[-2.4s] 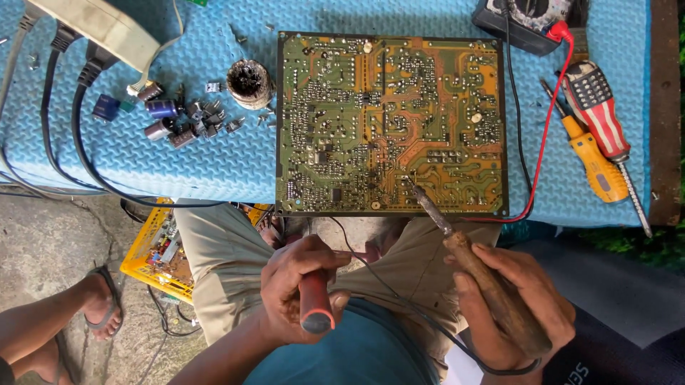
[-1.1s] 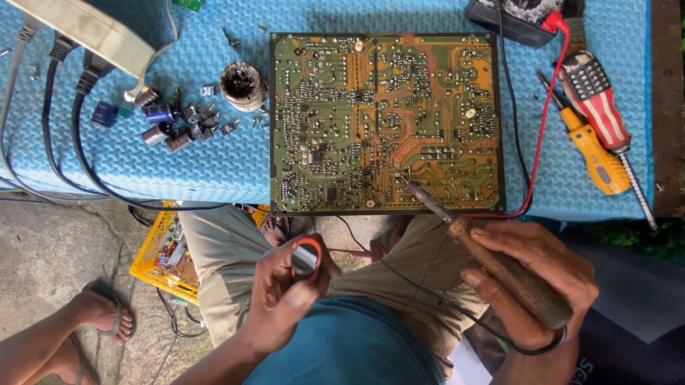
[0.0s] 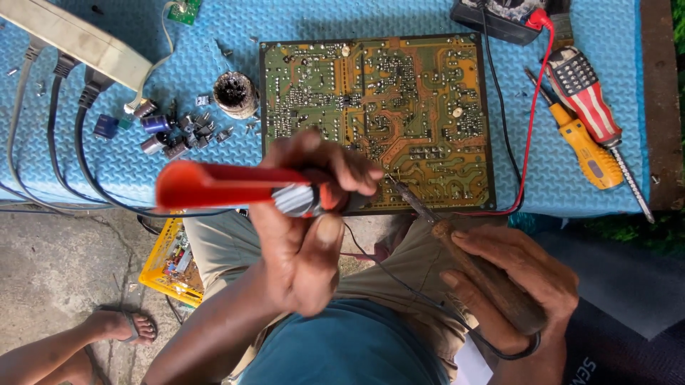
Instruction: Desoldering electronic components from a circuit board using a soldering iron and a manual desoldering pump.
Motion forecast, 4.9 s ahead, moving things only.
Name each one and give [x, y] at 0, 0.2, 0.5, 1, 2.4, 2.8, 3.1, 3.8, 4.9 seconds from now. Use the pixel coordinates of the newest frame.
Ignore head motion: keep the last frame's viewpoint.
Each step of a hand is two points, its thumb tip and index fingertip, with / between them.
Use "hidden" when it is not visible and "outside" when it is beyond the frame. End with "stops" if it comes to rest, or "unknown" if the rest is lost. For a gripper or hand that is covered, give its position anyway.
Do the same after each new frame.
wooden-handled soldering iron: [467, 255] [467, 254] [468, 253] [476, 266] [508, 226] [489, 256] [469, 261] [461, 267] [267, 133]
red and black desoldering pump: [284, 192] [310, 167] [320, 158] [339, 191] [243, 228] [246, 230] [244, 231] [245, 232] [244, 246]
left hand: [330, 218]/[321, 144] [348, 198]/[321, 95] [355, 190]/[339, 91] [378, 206]/[390, 150] [288, 228]/[263, 209] [288, 226]/[269, 210] [287, 226]/[272, 215] [291, 225]/[275, 215] [280, 242]/[270, 229]
right hand: [445, 270]/[462, 239] [443, 270]/[460, 238] [442, 271]/[459, 239] [451, 276]/[470, 253] [504, 229]/[507, 200] [486, 256]/[494, 232] [463, 270]/[475, 244] [451, 271]/[461, 248] [244, 158]/[246, 115]

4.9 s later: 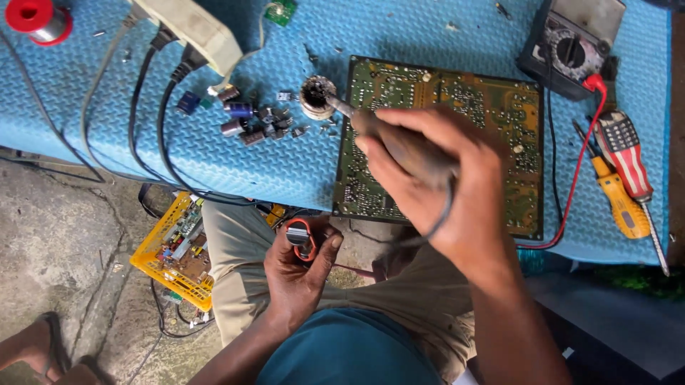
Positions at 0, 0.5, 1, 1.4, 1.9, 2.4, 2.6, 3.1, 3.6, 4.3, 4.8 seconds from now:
wooden-handled soldering iron: [391, 137] [359, 100] [364, 101] [371, 102] [560, 218] [532, 287] [523, 290] [514, 285] stops
red and black desoldering pump: [301, 238] [290, 240] [292, 241] [294, 243] [288, 235] [296, 226] [296, 220] [293, 216] stops
left hand: [336, 240]/[327, 226] [322, 242]/[316, 235] [328, 242]/[318, 229] [329, 244]/[320, 234] [327, 238]/[315, 224] [333, 232]/[325, 220] [334, 226]/[329, 217] [333, 223]/[327, 217] [331, 224]/[321, 237] [331, 223]/[317, 241] [332, 224]/[325, 220]
right hand: [359, 155]/[377, 118] [330, 99]/[339, 95] [336, 96]/[347, 96] [344, 101]/[358, 94] [547, 218]/[565, 198] [525, 287]/[538, 274] [516, 295]/[533, 277] [511, 291]/[525, 272] [509, 291]/[522, 273] [513, 289]/[523, 269] [504, 291]/[519, 273]

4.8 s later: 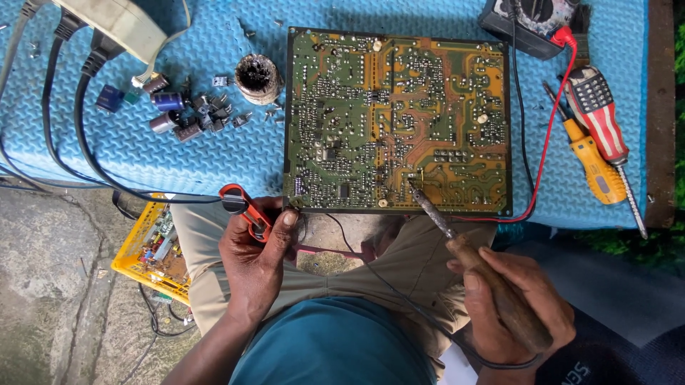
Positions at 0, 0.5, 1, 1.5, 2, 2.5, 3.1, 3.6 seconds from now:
wooden-handled soldering iron: [479, 267] [486, 273] [478, 271] [479, 271] [477, 277] [483, 277] [483, 274] [528, 294]
red and black desoldering pump: [245, 211] [244, 210] [242, 212] [254, 279] [327, 303] [332, 187] [357, 178] [443, 244]
left hand: [289, 217]/[282, 214] [290, 215]/[282, 209] [286, 219]/[278, 209] [270, 280]/[286, 291] [337, 309]/[354, 312] [375, 211]/[336, 119] [400, 198]/[390, 150] [456, 281]/[483, 187]
right hand: [471, 274]/[488, 253] [475, 280]/[493, 262] [470, 278]/[487, 257] [474, 278]/[485, 261] [464, 283]/[487, 262] [466, 284]/[486, 260] [464, 285]/[483, 264] [521, 306]/[543, 282]

